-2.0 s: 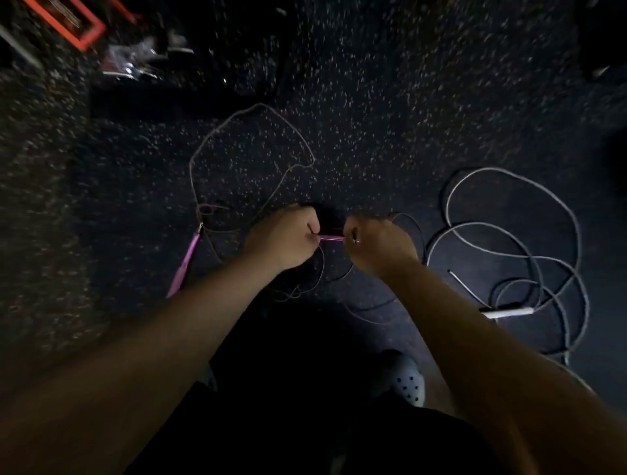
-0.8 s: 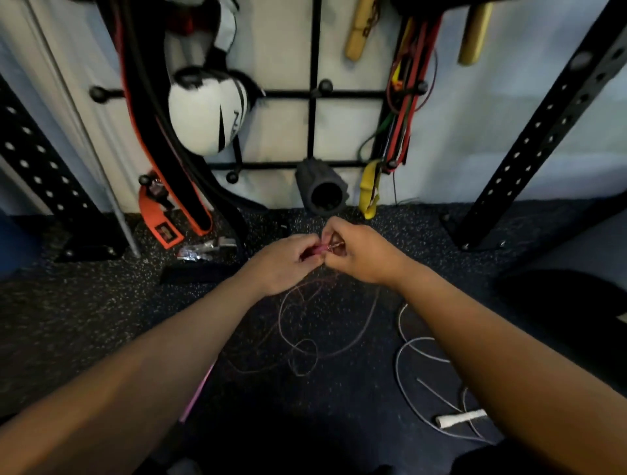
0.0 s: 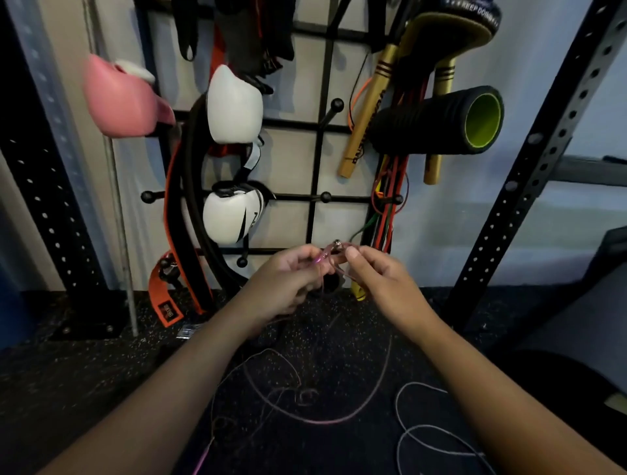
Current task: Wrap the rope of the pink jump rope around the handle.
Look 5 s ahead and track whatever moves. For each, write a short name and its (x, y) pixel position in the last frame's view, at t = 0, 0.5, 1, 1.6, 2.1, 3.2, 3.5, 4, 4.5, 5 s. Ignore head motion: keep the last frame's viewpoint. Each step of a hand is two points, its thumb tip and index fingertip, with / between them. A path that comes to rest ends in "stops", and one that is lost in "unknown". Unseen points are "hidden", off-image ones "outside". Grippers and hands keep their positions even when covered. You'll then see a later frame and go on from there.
pink jump rope: (322, 257) (314, 274) (330, 256) (318, 270) (308, 247) (289, 263) (284, 253) (284, 256) (300, 274) (298, 244)
left hand: (329, 264)/(334, 267) (330, 275)/(335, 270) (325, 255)/(332, 262) (328, 267)/(338, 275) (297, 245)/(303, 257) (297, 208)/(313, 197) (292, 213)/(293, 194) (296, 216)/(307, 204) (335, 245)/(347, 260) (324, 198)/(340, 179)
right hand: (348, 252)/(333, 262) (344, 269)/(343, 253) (343, 266)/(341, 277) (326, 261)/(324, 247) (330, 278)/(335, 275) (307, 265)/(301, 279) (303, 281)/(296, 286) (305, 296)/(301, 305) (345, 229)/(349, 229) (343, 229)/(330, 234)

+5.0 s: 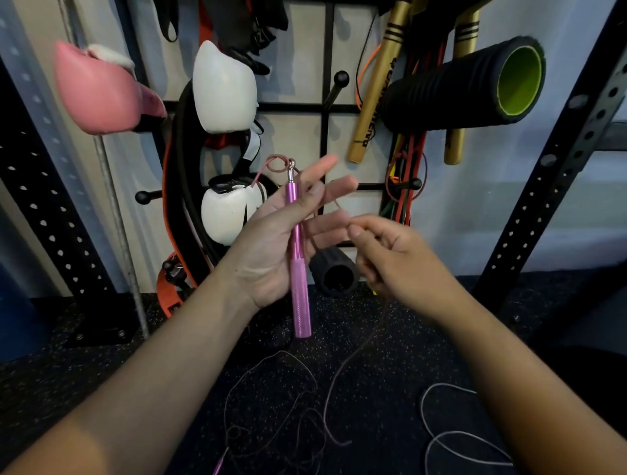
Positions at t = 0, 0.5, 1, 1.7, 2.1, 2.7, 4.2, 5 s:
pink jump rope: (297, 250) (314, 268) (313, 253) (292, 310) (306, 309) (290, 280) (293, 265) (291, 315)
left hand: (325, 191)/(345, 166) (327, 195)/(352, 184) (334, 246)/(348, 248) (340, 241)/(365, 242) (348, 244)/(368, 259) (314, 217)/(330, 203) (299, 203)/(312, 189) (348, 243)/(361, 273)
right hand: (351, 227)/(336, 234) (346, 252)/(325, 263) (335, 303)/(324, 311) (371, 217)/(368, 242) (385, 203)/(380, 219) (322, 307)/(303, 313) (307, 294)/(296, 323) (362, 224)/(370, 241)

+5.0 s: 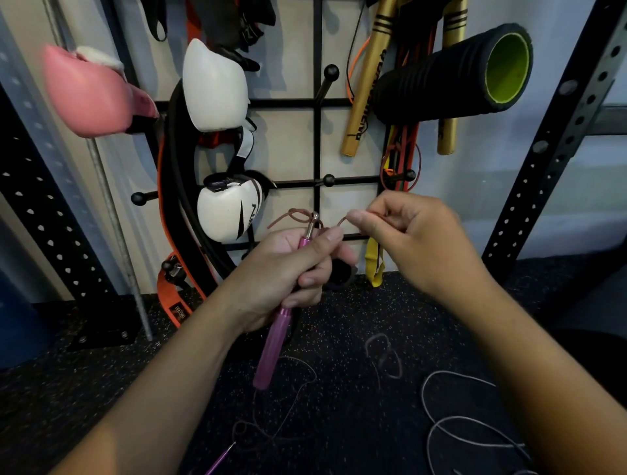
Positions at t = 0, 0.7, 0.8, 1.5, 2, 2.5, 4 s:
pink jump rope: (287, 306) (283, 244) (270, 212) (284, 289) (271, 310) (274, 254) (305, 255)
left hand: (339, 233)/(353, 262) (285, 181)/(301, 158) (295, 196)/(311, 178) (335, 238)/(336, 268) (338, 229)/(326, 274) (264, 168)/(299, 153) (345, 248)/(350, 277)
right hand: (353, 214)/(362, 231) (310, 281)/(300, 306) (309, 284)/(298, 302) (349, 230)/(339, 243) (354, 215)/(350, 231) (301, 280)/(297, 303) (352, 230)/(350, 244)

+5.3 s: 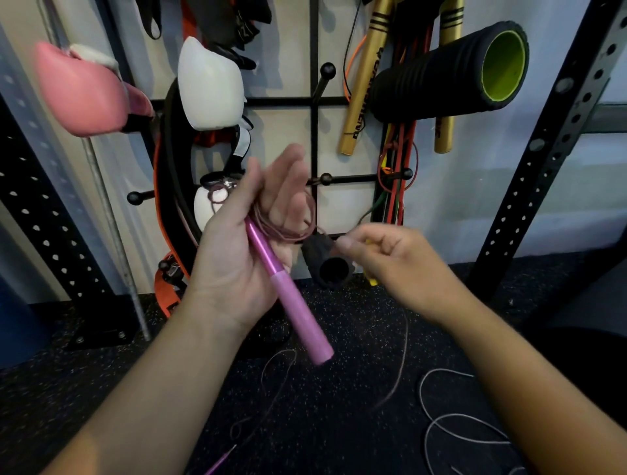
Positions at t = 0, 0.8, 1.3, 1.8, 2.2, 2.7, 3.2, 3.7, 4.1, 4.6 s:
pink jump rope: (269, 260) (284, 303) (275, 296) (272, 284) (300, 253) (284, 301) (273, 308) (267, 236) (287, 250) (295, 254)
left hand: (264, 168)/(310, 158) (342, 246)/(352, 276) (324, 233)/(345, 261) (290, 191)/(337, 187) (331, 235)/(333, 272) (329, 236)/(339, 267) (310, 209)/(305, 249) (294, 216)/(309, 248) (329, 241)/(329, 284) (339, 251)/(341, 290)
right hand: (339, 247)/(331, 262) (347, 237)/(342, 245) (370, 207)/(355, 212) (333, 248)/(313, 258) (318, 281)/(316, 295) (356, 208)/(348, 220) (357, 208)/(356, 223) (313, 268)/(307, 280) (345, 228)/(336, 233) (358, 205)/(351, 219)

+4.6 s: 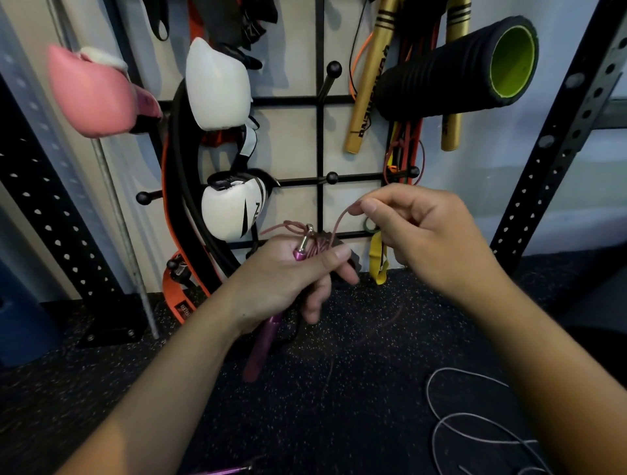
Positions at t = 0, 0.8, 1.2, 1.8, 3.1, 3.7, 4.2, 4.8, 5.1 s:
pink jump rope: (305, 252) (295, 239) (295, 248) (296, 243) (297, 243) (298, 272) (285, 243) (302, 246) (308, 246)
left hand: (348, 248)/(350, 287) (335, 226)/(321, 271) (342, 241)/(321, 284) (341, 230)/(342, 273) (341, 245)/(341, 276) (347, 243)/(330, 285) (301, 186)/(322, 175) (340, 238)/(334, 282) (350, 255)/(347, 283)
right hand: (367, 202)/(359, 216) (310, 271)/(307, 288) (340, 238)/(342, 248) (354, 210)/(342, 224) (351, 242)/(338, 252) (352, 218)/(384, 241) (304, 285)/(307, 304) (351, 232)/(350, 248) (349, 231)/(339, 231)

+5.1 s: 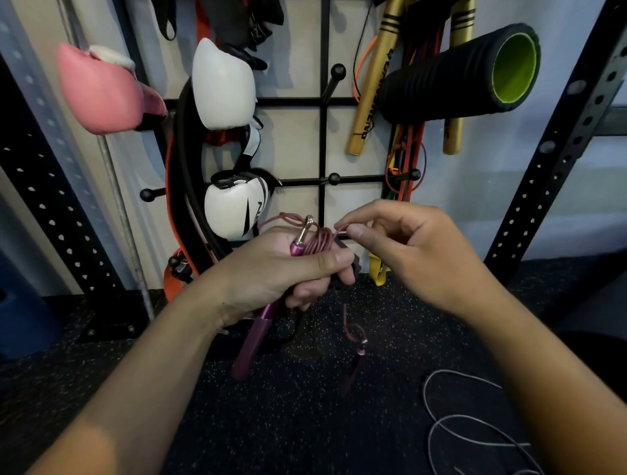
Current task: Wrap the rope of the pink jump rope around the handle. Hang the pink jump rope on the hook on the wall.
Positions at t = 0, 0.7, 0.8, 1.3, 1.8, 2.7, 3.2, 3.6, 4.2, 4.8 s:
pink jump rope: (310, 245) (259, 228) (291, 228) (303, 246) (307, 263) (314, 283) (341, 247) (355, 256) (381, 162) (358, 74)
left hand: (350, 254)/(347, 281) (282, 170)/(305, 179) (320, 216)/(322, 244) (351, 252)/(318, 290) (341, 281)/(313, 304) (361, 237)/(361, 251) (356, 212)/(355, 252) (352, 203)/(360, 219) (371, 113)/(371, 134) (353, 32)/(351, 53)
right hand: (350, 231)/(340, 231) (312, 281)/(301, 301) (317, 271)/(306, 287) (337, 257)/(331, 263) (331, 261)/(336, 255) (343, 249)/(322, 260) (369, 219)/(353, 253) (378, 211)/(360, 240) (418, 112)/(392, 122) (379, 38)/(365, 51)

